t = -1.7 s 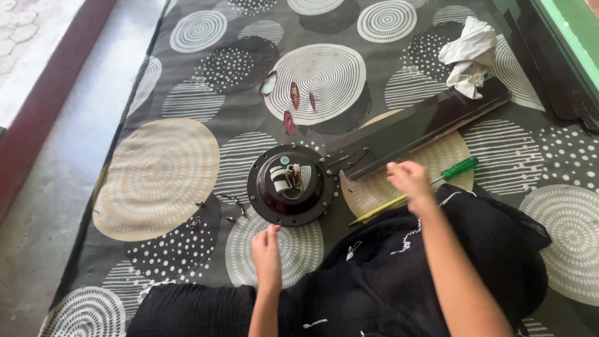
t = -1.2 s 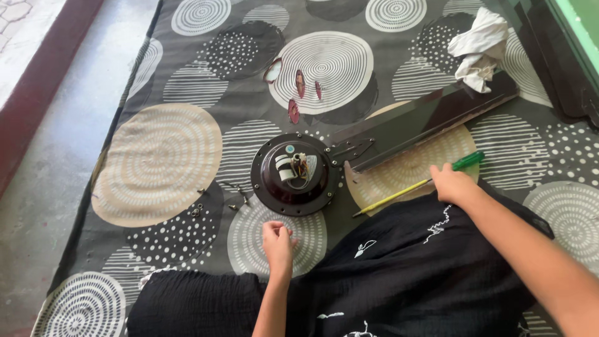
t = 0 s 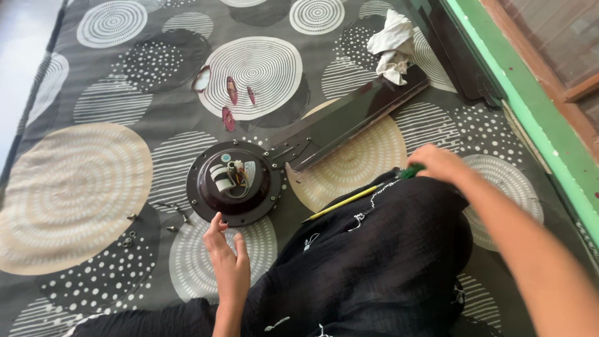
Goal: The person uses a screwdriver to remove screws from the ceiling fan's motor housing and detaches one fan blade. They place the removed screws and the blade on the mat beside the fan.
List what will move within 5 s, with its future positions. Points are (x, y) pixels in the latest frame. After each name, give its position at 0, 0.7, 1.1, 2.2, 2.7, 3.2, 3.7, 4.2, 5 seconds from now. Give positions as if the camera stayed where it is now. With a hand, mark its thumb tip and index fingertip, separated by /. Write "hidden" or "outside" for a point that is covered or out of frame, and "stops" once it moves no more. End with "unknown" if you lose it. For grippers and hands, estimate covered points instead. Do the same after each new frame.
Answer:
green-handled screwdriver with yellow shaft: (374, 189) (371, 158) (529, 151) (424, 100) (349, 114) (339, 140) (332, 137) (282, 132) (345, 104)
dark brown fan blade: (358, 117) (358, 117) (378, 114) (408, 197) (392, 142) stops
round dark fan motor housing: (234, 183) (234, 183) (234, 183) (251, 179) (241, 189) stops
left hand: (238, 238)/(218, 215) (299, 186)/(315, 195) (324, 168)/(328, 163) (326, 215)/(340, 212) (327, 209)/(333, 207) (248, 226)/(215, 218) (270, 217)/(254, 198) (294, 175)/(300, 164) (286, 170)/(266, 147)
right hand: (418, 178)/(409, 165) (387, 148)/(378, 149) (422, 153)/(407, 146) (507, 45)/(451, 67) (402, 78)/(364, 95) (389, 109)/(359, 119) (359, 111)/(340, 110) (276, 131)/(273, 122) (318, 144)/(315, 139)

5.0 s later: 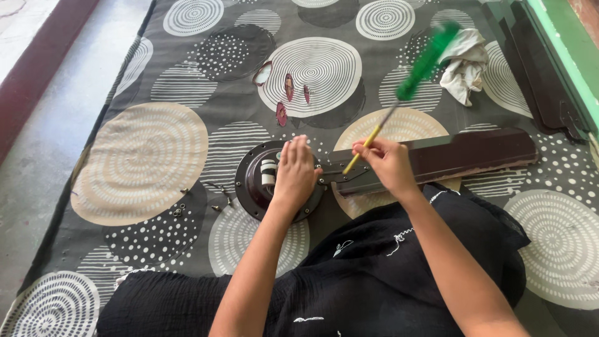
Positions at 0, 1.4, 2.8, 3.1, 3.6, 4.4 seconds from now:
green-handled screwdriver with yellow shaft: (391, 110) (398, 130) (384, 129) (371, 133) (376, 119) (385, 99)
left hand: (322, 169)/(305, 143) (308, 174)/(304, 158) (334, 120)/(341, 111) (490, 43)/(484, 62) (457, 33)/(442, 41) (429, 91)/(412, 47)
right hand: (357, 147)/(355, 142) (348, 154)/(345, 154) (343, 155)/(341, 152) (335, 164)/(333, 160) (344, 165)/(343, 159) (337, 169)/(338, 157)

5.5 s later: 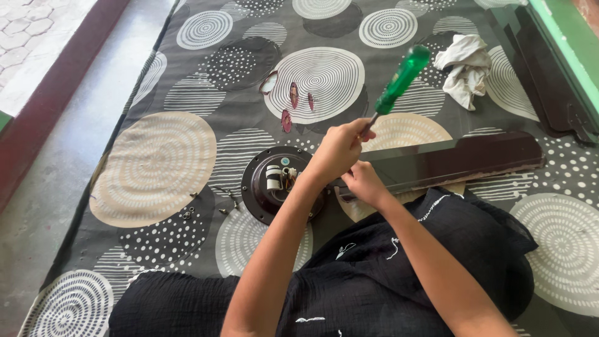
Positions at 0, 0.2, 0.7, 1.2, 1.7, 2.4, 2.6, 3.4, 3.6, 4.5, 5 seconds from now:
green-handled screwdriver with yellow shaft: (373, 122) (381, 129) (389, 136) (377, 132) (367, 132) (357, 148) (295, 116) (301, 305) stops
small metal screw: (319, 183) (319, 183) (319, 183) (319, 183) (319, 183) (319, 183) (319, 183) (300, 208) (280, 228) (271, 220) (256, 210)
left hand: (363, 139)/(371, 122) (370, 142)/(369, 131) (366, 154)/(373, 143) (362, 154)/(363, 140) (356, 156)/(354, 141) (351, 162)/(356, 152) (308, 147)/(313, 145) (308, 263)/(302, 257) (283, 235)/(279, 229) (272, 223)/(275, 220) (256, 210)/(268, 221)
right hand: (339, 171)/(341, 168) (339, 179)/(339, 167) (341, 172)/(340, 165) (334, 172)/(331, 161) (334, 174)/(331, 169) (335, 180)/(329, 169) (330, 175)/(328, 168) (308, 204)/(306, 203) (287, 221)/(285, 225) (343, 180)/(344, 178) (322, 266)/(326, 262)

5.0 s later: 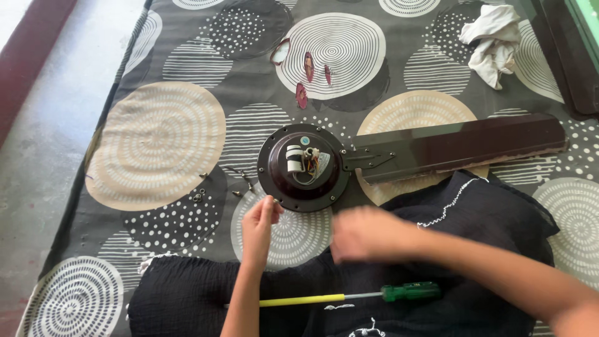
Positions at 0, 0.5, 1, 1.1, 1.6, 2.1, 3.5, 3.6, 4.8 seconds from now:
green-handled screwdriver with yellow shaft: (339, 297) (368, 287) (448, 192) (436, 170) (424, 119) (429, 112) (404, 114) (405, 113) (394, 91)
left hand: (270, 198)/(282, 210) (241, 199)/(258, 205) (370, 252)/(370, 245) (363, 216)/(361, 217) (313, 140)/(307, 143) (309, 144)/(305, 151) (311, 146)/(307, 151) (310, 146)/(307, 151) (333, 138)/(331, 139)
right hand: (343, 258)/(347, 253) (441, 284)/(425, 267) (510, 129)/(509, 104) (544, 95)/(523, 90) (544, 44)/(492, 72) (538, 46)/(495, 69) (473, 31)/(442, 54) (473, 38)/(441, 49) (426, 19)/(396, 12)

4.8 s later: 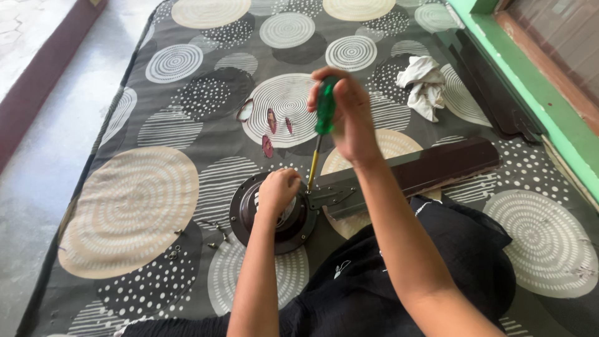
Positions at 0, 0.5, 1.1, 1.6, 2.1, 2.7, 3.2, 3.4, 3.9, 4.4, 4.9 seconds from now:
green-handled screwdriver with yellow shaft: (318, 143) (332, 136) (327, 143) (332, 147) (332, 142) (337, 141) (332, 145) (336, 143) (334, 144) (338, 149) (340, 143)
left hand: (296, 181)/(294, 182) (296, 185)/(292, 185) (295, 184)/(291, 185) (294, 184)/(290, 183) (292, 182)/(290, 182) (293, 182)/(288, 182) (293, 182)/(288, 182) (292, 182)/(288, 182) (295, 177)/(286, 187) (282, 179)/(289, 179) (285, 188)/(289, 190)
right hand: (339, 86)/(318, 80) (356, 83)/(352, 75) (348, 92)/(344, 80) (362, 93)/(361, 72) (375, 84)/(355, 65) (377, 89)/(362, 74) (363, 101)/(350, 80) (377, 93)/(364, 70) (355, 94)/(365, 76) (361, 106)/(379, 92) (392, 87)/(362, 80)

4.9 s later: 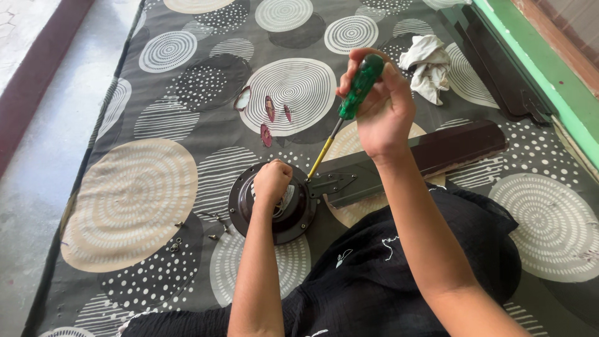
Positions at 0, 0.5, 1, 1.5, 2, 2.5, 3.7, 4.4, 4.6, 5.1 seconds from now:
green-handled screwdriver with yellow shaft: (336, 128) (343, 124) (388, 132) (383, 181) (375, 186) (377, 187) (374, 208) stops
dark brown fan blade: (419, 155) (419, 155) (419, 155) (419, 155) (419, 155) (419, 155) (415, 151) (419, 142) (423, 140) (416, 141)
small metal screw: (308, 180) (308, 180) (308, 180) (310, 173) hidden hidden hidden (309, 150) (327, 193) (327, 251)
left hand: (286, 175)/(290, 178) (287, 174)/(287, 170) (287, 166)/(285, 165) (304, 176)/(307, 168) (314, 170)/(305, 168) (310, 173)/(303, 172) (303, 163)/(296, 164) (302, 152)/(306, 141) (324, 198)/(326, 183) (320, 244)/(332, 242)
right hand: (391, 66)/(359, 59) (386, 69)/(369, 57) (465, 87)/(448, 81) (448, 144)/(434, 151) (420, 153)/(413, 160) (416, 151)/(411, 154) (397, 164)/(394, 165) (410, 151)/(398, 145) (405, 153)/(397, 145) (329, 167)/(326, 164)

